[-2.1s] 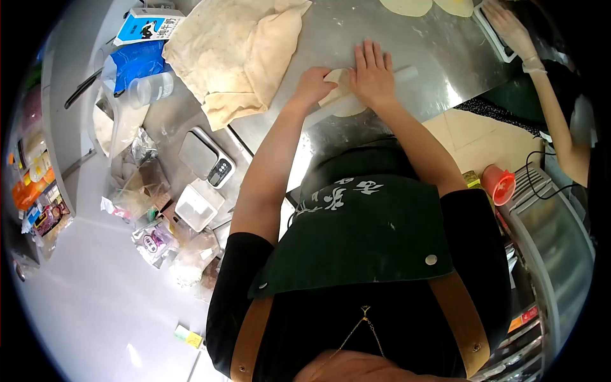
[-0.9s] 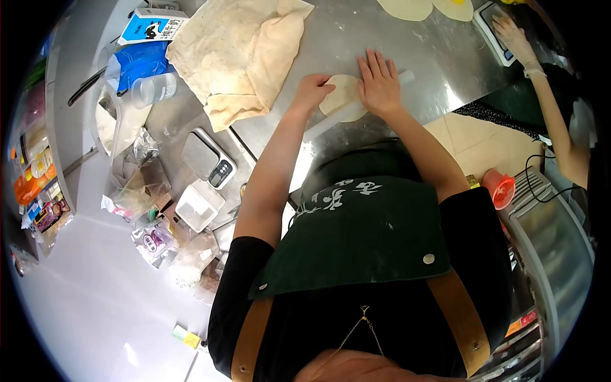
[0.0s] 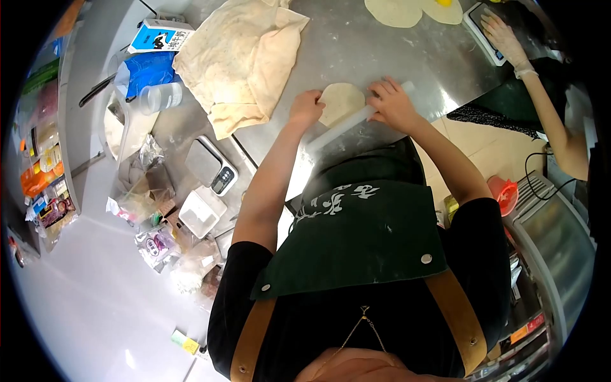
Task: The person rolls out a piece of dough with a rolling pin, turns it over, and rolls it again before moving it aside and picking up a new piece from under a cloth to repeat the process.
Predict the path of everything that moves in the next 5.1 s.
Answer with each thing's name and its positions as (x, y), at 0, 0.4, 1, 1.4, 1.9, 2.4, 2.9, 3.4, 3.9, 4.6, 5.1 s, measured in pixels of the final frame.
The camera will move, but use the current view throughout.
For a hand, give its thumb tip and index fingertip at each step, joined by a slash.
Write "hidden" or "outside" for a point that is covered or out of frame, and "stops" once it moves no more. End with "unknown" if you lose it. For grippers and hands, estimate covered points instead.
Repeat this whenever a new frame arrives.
translucent white rolling pin: (360, 117) (353, 119) (359, 121) (361, 122) (345, 112) (351, 119) (357, 119) (349, 110) (365, 132) (350, 113) (358, 123)
left hand: (322, 106)/(321, 101) (326, 96)/(328, 91) (333, 102)/(329, 96) (316, 111)/(318, 102) (322, 101)/(322, 94) (323, 102)/(320, 93) (317, 117)/(318, 104) (326, 101)/(324, 95) (324, 114)/(321, 103) (327, 102)/(327, 98) (329, 105)/(324, 98)
right hand: (374, 116)/(372, 101) (362, 90)/(362, 70) (366, 109)/(365, 87) (375, 122)/(372, 108) (348, 87)/(348, 67) (358, 111)/(355, 92) (372, 120)/(371, 106) (347, 81)/(348, 60) (386, 130)/(382, 118) (352, 88)/(352, 67) (364, 113)/(361, 91)

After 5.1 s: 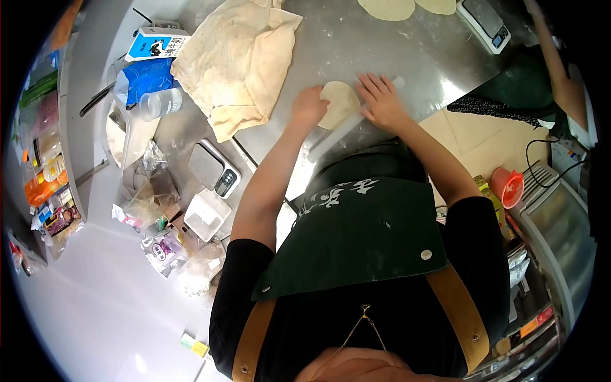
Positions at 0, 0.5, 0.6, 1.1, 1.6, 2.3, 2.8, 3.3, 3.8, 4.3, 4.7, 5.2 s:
translucent white rolling pin: (357, 118) (354, 112) (351, 111) (346, 111) (357, 119) (347, 115) (355, 124) (351, 112) (345, 104) (363, 120) (355, 114) (357, 115)
left hand: (327, 102)/(322, 95) (314, 105)/(313, 98) (315, 103)/(313, 98) (319, 92)/(318, 89) (326, 101)/(323, 94) (315, 99)/(314, 93) (322, 103)/(319, 96) (316, 105)/(314, 95) (321, 97)/(321, 91) (317, 103)/(316, 96) (316, 95)/(318, 89) (324, 93)/(322, 88)
right hand: (362, 108)/(359, 87) (367, 111)/(366, 97) (355, 100)/(356, 85) (346, 87)/(346, 65) (368, 116)/(363, 98) (354, 97)/(353, 78) (371, 120)/(364, 105) (356, 104)/(356, 87) (340, 74)/(342, 54) (384, 117)/(380, 105) (362, 94)/(363, 77) (366, 111)/(363, 91)

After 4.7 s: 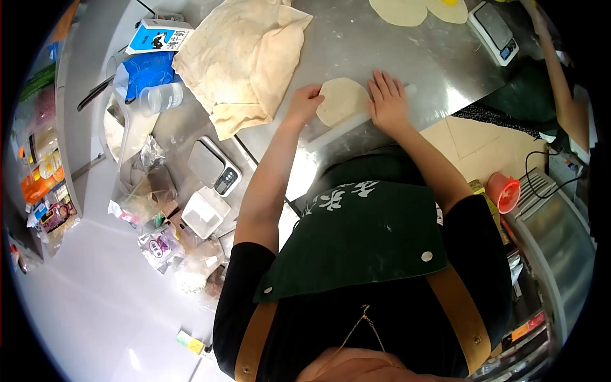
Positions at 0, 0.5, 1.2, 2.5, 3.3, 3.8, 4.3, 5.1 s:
translucent white rolling pin: (362, 118) (363, 120) (356, 110) (356, 115) (373, 132) (357, 116) (362, 120) (349, 115)
round flat dough piece: (342, 103) (343, 102) (338, 99) (334, 105) (336, 106) (333, 103) (335, 103) (326, 105)
left hand: (323, 97)/(324, 90) (331, 96)/(329, 90) (322, 99)/(320, 88) (318, 103)/(318, 97) (326, 108)/(325, 99) (320, 101)/(319, 96) (324, 100)/(318, 94) (306, 103)/(308, 99)
right hand: (370, 99)/(372, 82) (372, 116)/(371, 96) (358, 92)/(360, 76) (359, 95)/(359, 78) (396, 128)/(392, 115) (361, 97)/(361, 80) (371, 118)/(367, 100) (349, 98)/(349, 80)

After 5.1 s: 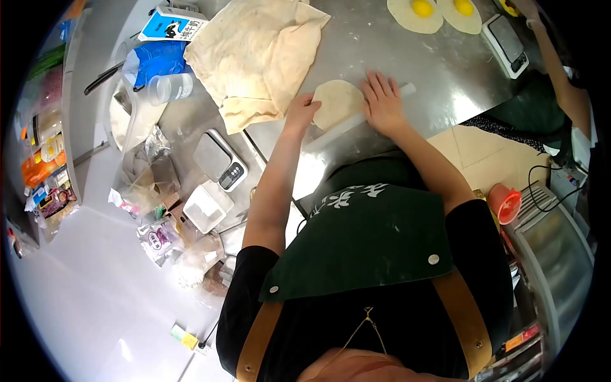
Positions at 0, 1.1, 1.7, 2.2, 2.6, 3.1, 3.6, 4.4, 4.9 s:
translucent white rolling pin: (362, 117) (418, 151) (418, 139) (390, 95) stops
round flat dough piece: (338, 106) (399, 88) (454, 53) stops
cream cloth: (256, 59) (256, 59) (256, 59) (253, 52) (247, 50) (250, 41) (245, 38) stops
left hand: (319, 102)/(321, 98) (408, 103)/(402, 97) (364, 76)/(359, 69) (268, 121)/(258, 121) (256, 102)/(254, 104) (232, 87)/(227, 86) (301, 72)/(302, 70) (289, 71)/(297, 51) (286, 76)/(289, 71)
right hand: (363, 101)/(364, 82) (432, 160)/(439, 150) (430, 152)/(439, 142) (404, 122)/(416, 118) (403, 120)/(418, 120) (405, 119)/(418, 120) (405, 119)/(419, 119) (405, 119)/(417, 111) (404, 119)/(417, 111)

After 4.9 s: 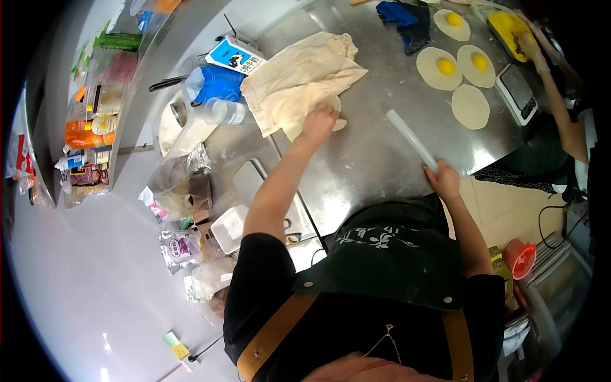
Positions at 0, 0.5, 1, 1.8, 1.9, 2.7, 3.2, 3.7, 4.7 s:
translucent white rolling pin: (416, 145) (417, 143) (419, 144) (417, 144) (417, 144) (419, 142) (434, 133) stops
small round dough piece: (334, 124) (387, 127) (387, 127) (387, 127) (387, 127) (387, 127) (397, 122) (408, 126) (388, 128)
cream cloth: (301, 79) (301, 77) (299, 78) (301, 86) (303, 87) (304, 100) stops
left hand: (329, 122)/(332, 118) (296, 101)/(290, 89) (280, 114)/(276, 109) (286, 127)/(277, 116) (285, 130)/(277, 122) (351, 146)/(346, 139) (395, 117)/(389, 107) (403, 122)/(398, 115) (380, 123)/(377, 119)

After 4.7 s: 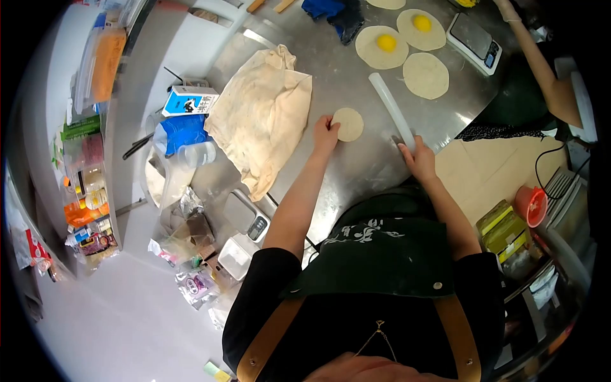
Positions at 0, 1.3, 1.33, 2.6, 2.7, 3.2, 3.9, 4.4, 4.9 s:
translucent white rolling pin: (394, 113) (355, 143) (356, 144) (352, 148) (351, 147) (354, 148) (372, 165) (360, 152) (362, 157)
small round dough piece: (347, 125) (339, 141) (339, 141) (336, 150) (336, 149) (336, 149) (344, 153) stops
left hand: (337, 123)/(334, 119) (326, 146)/(323, 137) (326, 146)/(323, 137) (327, 154)/(324, 150) (327, 154)/(325, 149) (325, 146)/(323, 140) (332, 158)/(330, 153) (331, 157)/(328, 151) (332, 146)/(332, 141)
right hand: (400, 145)/(411, 143) (349, 127)/(347, 111) (350, 127)/(346, 110) (360, 148)/(350, 139) (347, 140)/(341, 128) (342, 128)/(339, 111) (385, 161)/(378, 151) (349, 134)/(347, 118) (354, 134)/(350, 116)

